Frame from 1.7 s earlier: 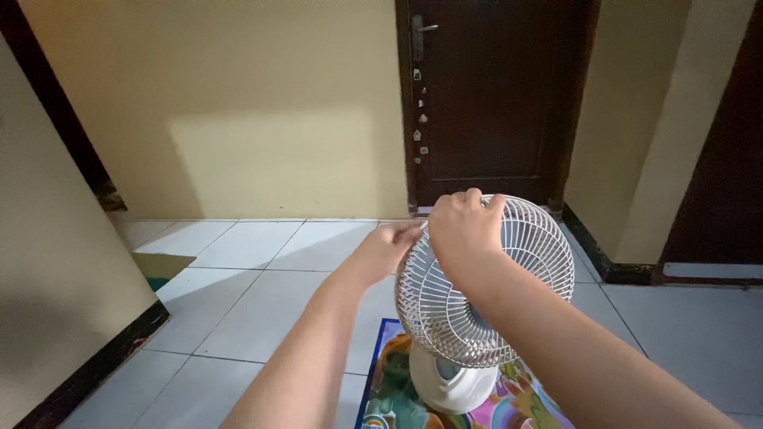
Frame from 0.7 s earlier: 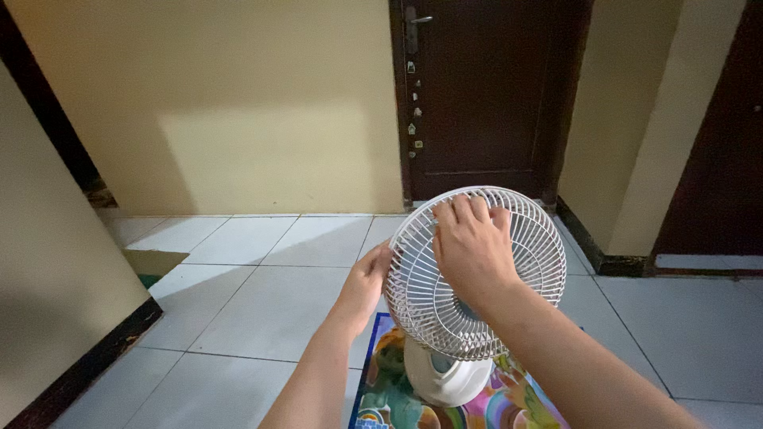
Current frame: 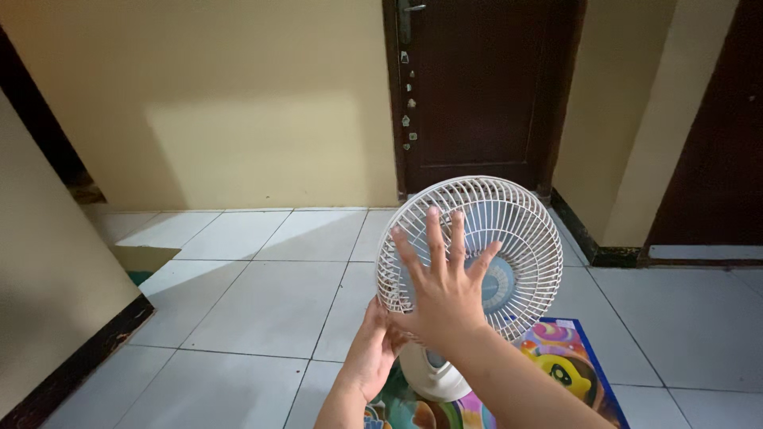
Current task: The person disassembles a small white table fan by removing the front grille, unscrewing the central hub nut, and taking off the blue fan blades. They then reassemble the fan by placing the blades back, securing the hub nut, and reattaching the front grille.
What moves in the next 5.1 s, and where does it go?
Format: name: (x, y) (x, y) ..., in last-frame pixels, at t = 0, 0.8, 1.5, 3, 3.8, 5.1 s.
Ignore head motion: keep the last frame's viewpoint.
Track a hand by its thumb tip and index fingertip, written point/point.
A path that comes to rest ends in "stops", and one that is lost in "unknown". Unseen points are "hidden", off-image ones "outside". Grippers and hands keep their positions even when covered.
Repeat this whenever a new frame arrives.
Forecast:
left hand: (380, 299)/(396, 286) (379, 300)/(397, 288) (380, 302)/(397, 286) (390, 311)/(396, 293) (379, 308)/(381, 302) (400, 316)/(394, 312)
right hand: (373, 314)/(394, 227) (383, 313)/(388, 239) (386, 308)/(394, 237) (392, 341)/(383, 250) (471, 306)/(528, 258) (497, 309)/(554, 275)

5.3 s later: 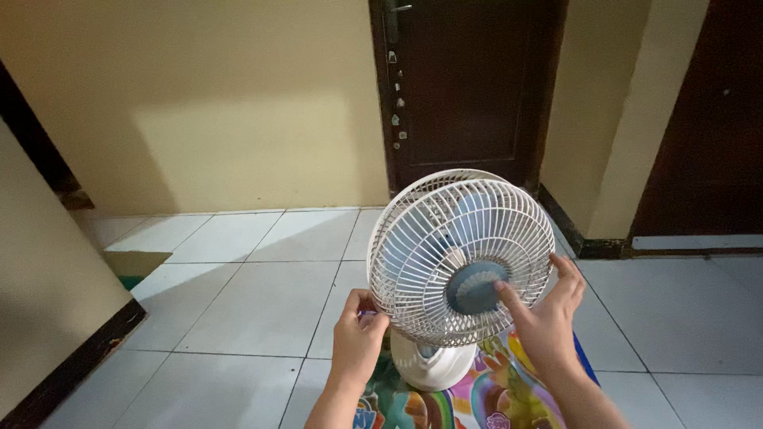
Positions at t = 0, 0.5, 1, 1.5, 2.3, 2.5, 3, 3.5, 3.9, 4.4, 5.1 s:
white front fan grille: (466, 266) (465, 263) (468, 264) (470, 266) (485, 270) (491, 268) (500, 270) (497, 273) (491, 280) (484, 267) (460, 257)
left hand: (386, 312)/(382, 309) (384, 306)/(380, 303) (385, 310)/(383, 302) (385, 305)/(381, 300) (383, 302)/(380, 293) (383, 304)/(383, 292) (387, 301)/(385, 293) (396, 319)/(388, 292) (405, 323)/(391, 290) (394, 303)/(384, 274) (368, 262)/(365, 257)
right hand: (499, 288)/(558, 261) (513, 274)/(552, 248) (516, 276)/(557, 253) (520, 282)/(565, 256) (537, 296)/(584, 267) (541, 292)/(576, 268) (552, 304)/(551, 280) (547, 303)/(573, 279) (543, 308)/(592, 278) (541, 294)/(587, 265) (530, 257)/(536, 257)

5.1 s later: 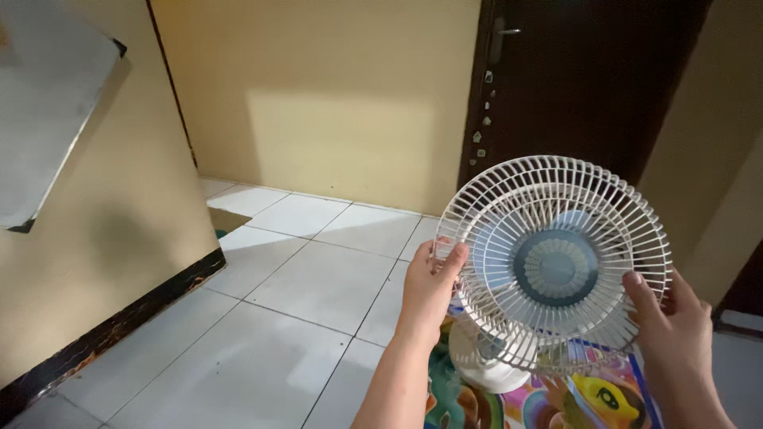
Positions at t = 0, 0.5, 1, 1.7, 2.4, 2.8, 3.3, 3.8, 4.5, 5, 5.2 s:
white front fan grille: (553, 263) (552, 263) (582, 263) (586, 253) (638, 359) (662, 420) outside outside outside outside outside
left hand: (464, 246)/(454, 245) (460, 246)/(455, 243) (500, 265)/(469, 240) (494, 270)/(462, 226) (526, 369)/(514, 336) (556, 414)/(560, 386) outside outside outside (563, 414)/(580, 392) (597, 406)/(610, 373)
right hand: (629, 280)/(633, 283) (638, 284)/(638, 280) (653, 337)/(661, 313) (645, 319)/(663, 293) (758, 345)/(702, 343) outside outside outside outside/(707, 419) (660, 397)/(690, 370) (656, 373)/(678, 344)

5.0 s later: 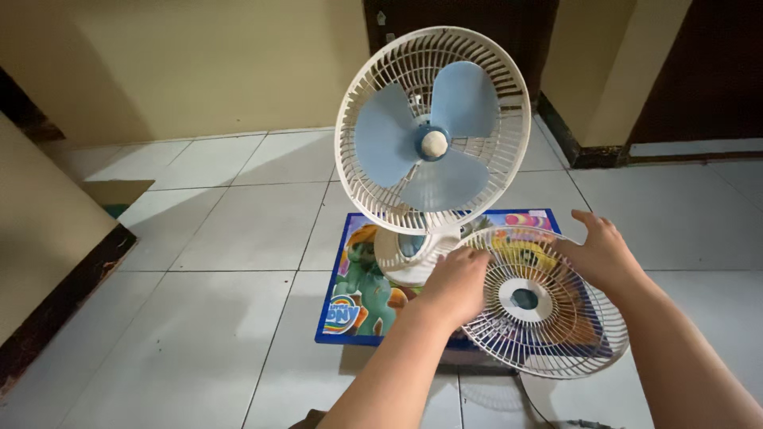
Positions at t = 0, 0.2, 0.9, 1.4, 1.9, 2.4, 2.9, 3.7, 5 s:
left hand: (472, 286)/(486, 262) (492, 272)/(501, 239) (435, 198)/(425, 162) (416, 196)/(406, 161) (412, 193)/(402, 160) (408, 191)/(389, 155) (412, 192)/(388, 155) (395, 194)/(379, 160) (392, 195)/(381, 163)
right hand: (554, 246)/(579, 215) (545, 226)/(564, 194) (496, 190)/(507, 155) (471, 185)/(480, 149) (462, 179)/(472, 146) (452, 162)/(458, 132) (434, 150)/(448, 135) (431, 148)/(450, 145) (429, 152)/(451, 149)

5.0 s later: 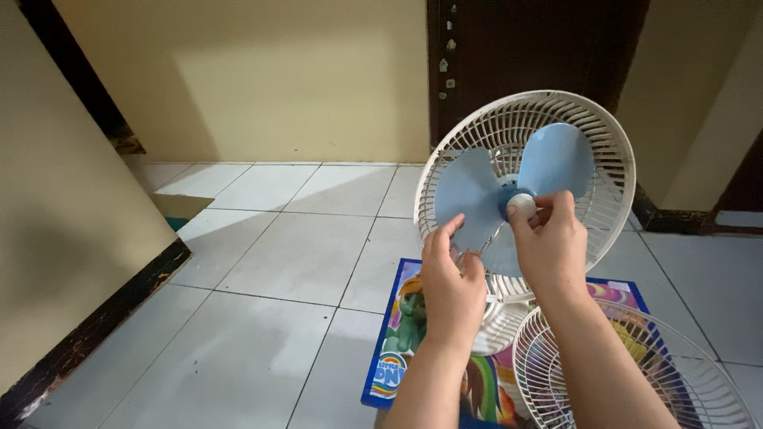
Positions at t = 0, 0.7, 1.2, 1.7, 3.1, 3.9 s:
right hand: (512, 208)/(536, 207) (512, 211)/(533, 208) (513, 215)/(534, 205) (511, 214)/(533, 208) (510, 208)/(540, 218) (518, 195)/(526, 234)

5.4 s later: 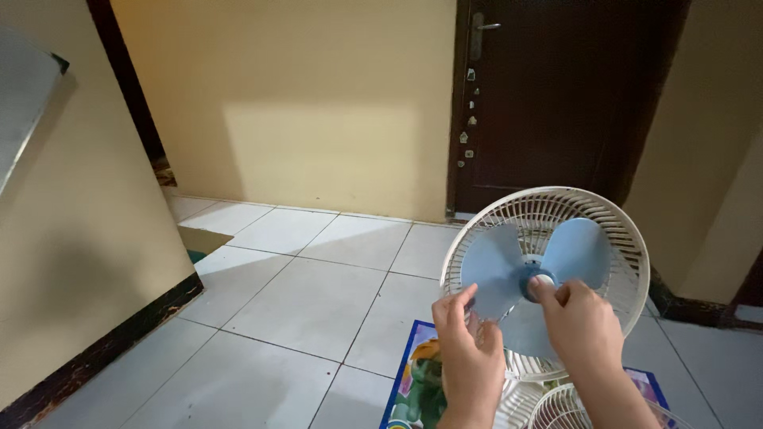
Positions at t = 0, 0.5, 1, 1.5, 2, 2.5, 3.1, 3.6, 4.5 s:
left hand: (491, 321)/(475, 287) (495, 321)/(474, 292) (498, 323)/(478, 289) (503, 319)/(478, 282) stops
right hand: (536, 283)/(557, 310) (519, 291)/(559, 278) (534, 287)/(547, 277) (539, 281)/(559, 295) (539, 285)/(554, 267) (538, 284)/(552, 275) (546, 283)/(564, 297) (537, 280)/(566, 283) (543, 282)/(562, 300)

